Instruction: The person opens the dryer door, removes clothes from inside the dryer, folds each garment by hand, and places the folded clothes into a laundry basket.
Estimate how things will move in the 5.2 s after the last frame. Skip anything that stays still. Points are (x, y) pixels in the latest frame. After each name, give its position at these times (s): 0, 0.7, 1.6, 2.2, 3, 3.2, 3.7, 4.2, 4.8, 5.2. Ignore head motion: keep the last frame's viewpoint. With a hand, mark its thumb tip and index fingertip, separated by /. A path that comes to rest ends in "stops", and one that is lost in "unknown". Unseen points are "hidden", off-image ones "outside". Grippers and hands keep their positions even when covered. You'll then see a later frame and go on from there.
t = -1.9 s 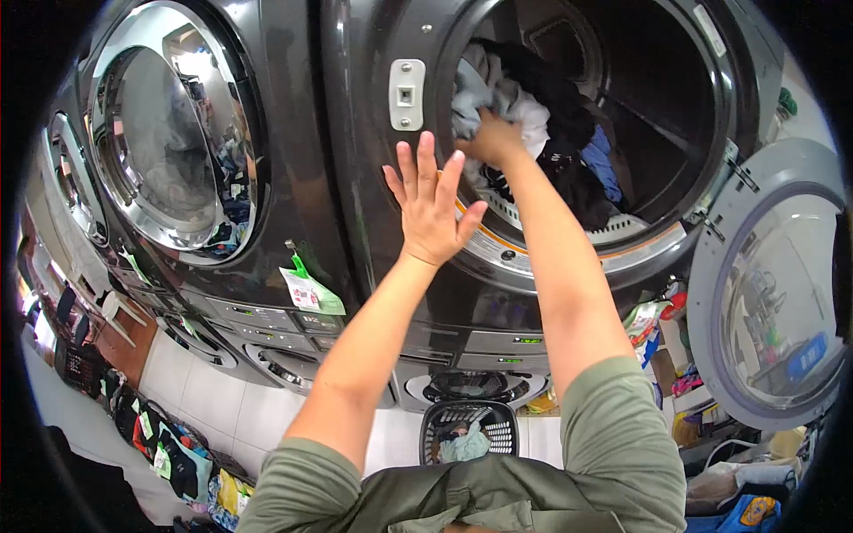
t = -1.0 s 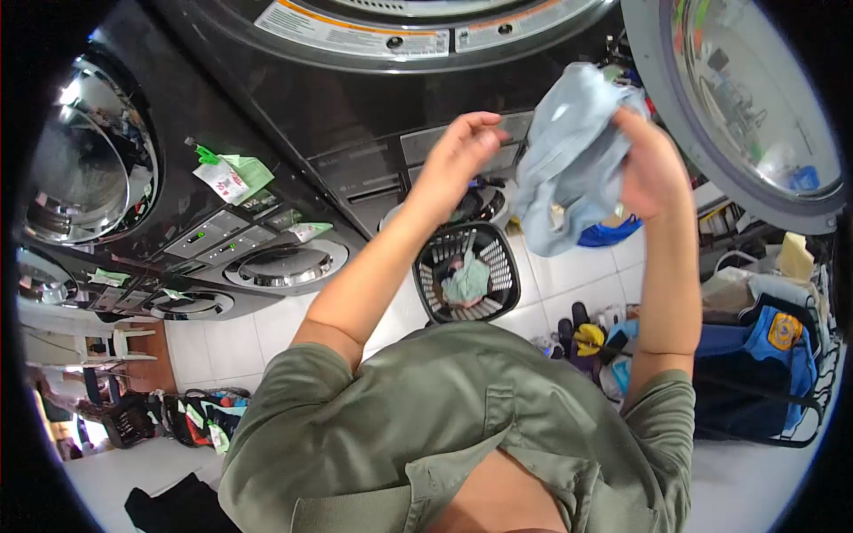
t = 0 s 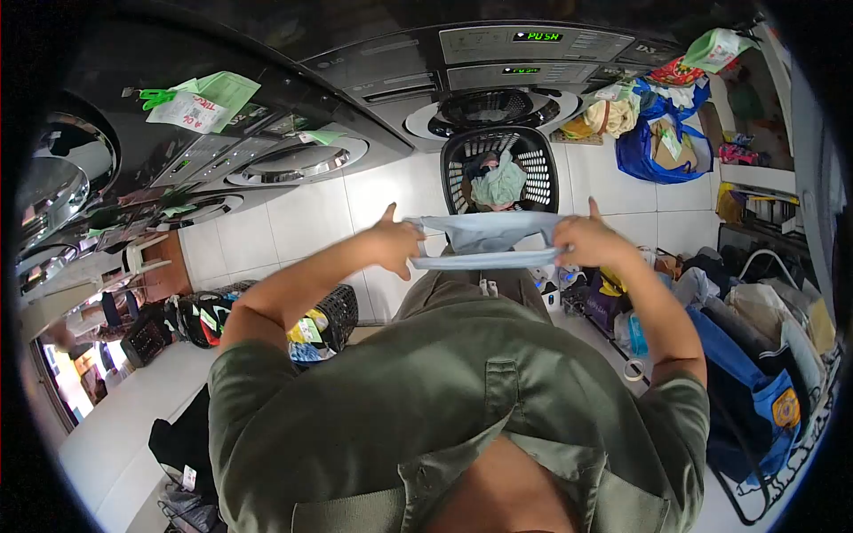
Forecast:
light blue underwear: (486, 240) (507, 191) stops
black garment with white print: hidden hidden hidden (731, 200) (552, 190) (610, 220) (638, 164) (649, 233) (639, 306) (701, 305)
left hand: (413, 266)/(416, 249) (473, 247)/(483, 219) unknown
right hand: (561, 260)/(562, 250) (554, 107)/(551, 77) unknown

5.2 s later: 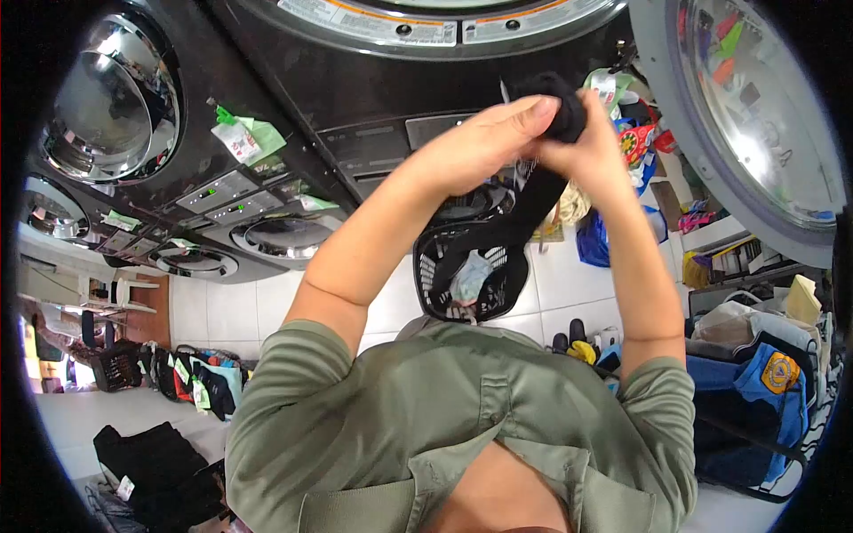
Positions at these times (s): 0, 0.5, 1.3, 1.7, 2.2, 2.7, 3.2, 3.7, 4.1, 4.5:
black garment with white print: (533, 187) (591, 128) (649, 212) (613, 215) (514, 312) (452, 316) (459, 278) (464, 270) stops
left hand: (522, 92)/(552, 104) (490, 238)/(505, 249) (498, 205)/(518, 219) (461, 171)/(457, 177) (421, 266)/(466, 292) (401, 268)/(411, 275) (433, 314)/(432, 321) (418, 258)/(409, 260) (358, 273)/(354, 272) (362, 255)/(364, 256)
right hand: (558, 128)/(563, 100) (692, 46)/(662, 23) (796, 167)/(779, 131) (793, 240)/(795, 215) (610, 308)/(600, 293) (509, 288)/(507, 290) (499, 312)/(501, 313) (505, 223)/(509, 221) outside unknown

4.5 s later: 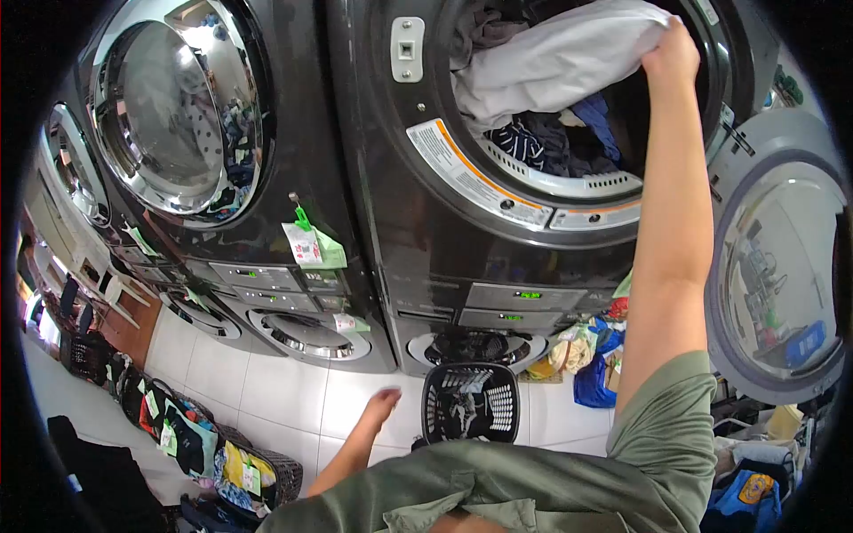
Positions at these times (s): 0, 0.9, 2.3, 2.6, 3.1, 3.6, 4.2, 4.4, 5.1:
white T-shirt: (560, 64) (531, 337) (479, 434) (496, 417) (516, 400) (475, 382) (514, 402) (485, 438) (494, 435)
left hand: (399, 393)/(398, 393) (552, 310)/(565, 292) (513, 386)/(526, 358) (528, 410)/(520, 407) (427, 340)/(433, 334) (403, 338)/(410, 337) (422, 370)/(440, 366) (409, 443)/(426, 449) (400, 385)/(414, 377)
right hand: (668, 12)/(662, 6) (600, 321)/(580, 312) (531, 420)/(536, 416) (534, 445)/(532, 424) (635, 448)/(635, 442) (620, 411)/(622, 407) (651, 437)/(637, 421) (568, 488)/(547, 483) (644, 450)/(634, 444)

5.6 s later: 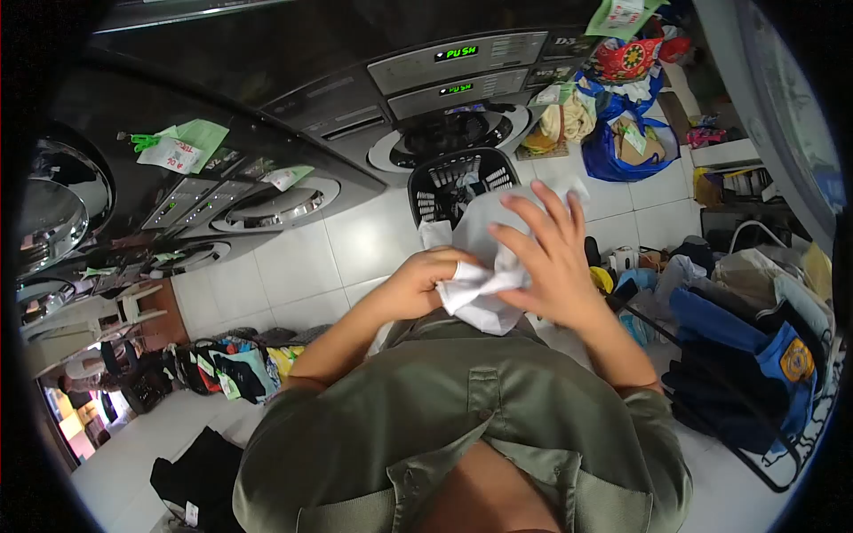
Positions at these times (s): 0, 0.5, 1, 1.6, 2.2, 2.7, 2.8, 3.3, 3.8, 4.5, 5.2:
white T-shirt: (496, 260) (468, 211) (466, 215) (466, 215) (466, 215) (466, 215) (466, 215) (466, 215) (466, 215) (466, 215) hidden
small white garment: outside outside outside outside (480, 207) (447, 221) stops
navy striped garment: hidden hidden hidden hidden hidden hidden hidden hidden outside (283, 158) (283, 158)
left hand: (459, 287)/(474, 262) (435, 229)/(435, 218) (403, 270)/(396, 245) (354, 261)/(348, 253) (457, 188)/(457, 174) (406, 226)/(392, 204) (391, 228)/(378, 213) (357, 103)/(296, 42) unknown
right hand: (506, 271)/(502, 242) (523, 215)/(517, 209) (470, 122)/(471, 104) unknown

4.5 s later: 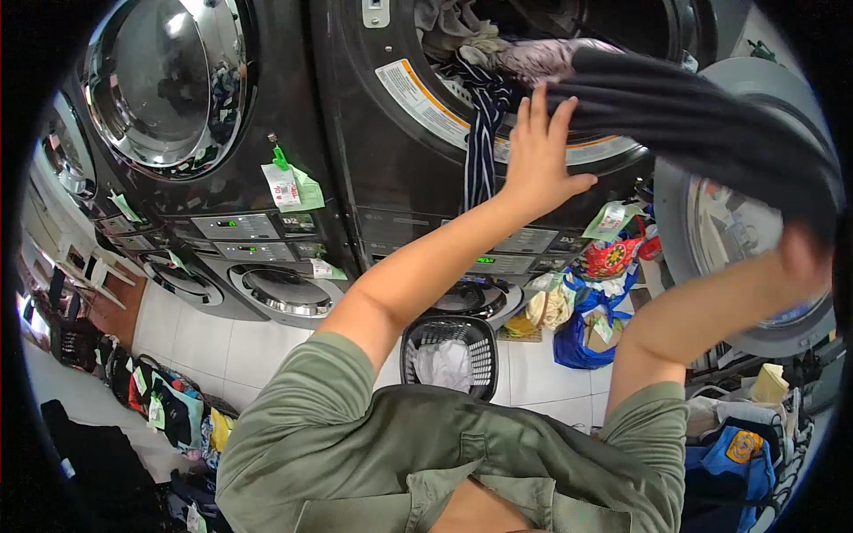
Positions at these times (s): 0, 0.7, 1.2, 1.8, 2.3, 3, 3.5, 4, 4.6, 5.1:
dark gray T-shirt: (700, 123) (599, 355) (494, 374) (474, 316) (440, 316) (410, 372) (408, 404) (402, 419) (475, 369) (458, 344)
left hand: (589, 177)/(572, 101) (430, 297)/(437, 292) (552, 304)/(546, 297) (372, 294)/(364, 289) (285, 275)/(293, 265) (223, 352)/(227, 346) (325, 436)/(348, 434) (254, 410)/(272, 392) (454, 402)/(461, 391) (429, 370)/(431, 363)
right hand: (826, 183)/(824, 169) (796, 271)/(789, 260) (522, 316)/(534, 282) (576, 246)/(569, 230) (577, 272)/(576, 261) (605, 333)/(601, 339) (529, 394)/(525, 393) (605, 372)/(595, 349) (482, 382)/(477, 361) (504, 369)/(498, 363)

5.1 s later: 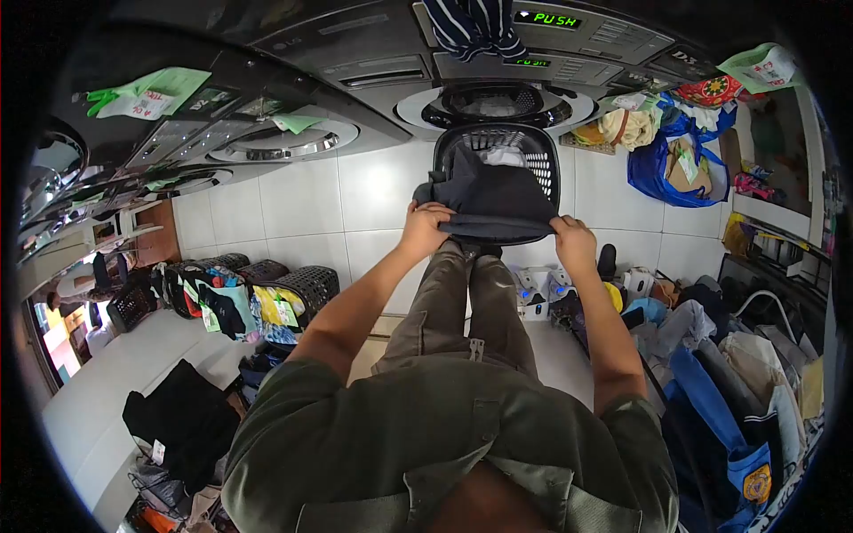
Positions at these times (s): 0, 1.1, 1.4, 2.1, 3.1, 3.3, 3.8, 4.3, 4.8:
cream garment: hidden hidden hidden (581, 24) (316, 300) (442, 276) (435, 356) (247, 351) (205, 308)
left hand: (452, 234)/(454, 223) (409, 226)/(410, 201) unknown

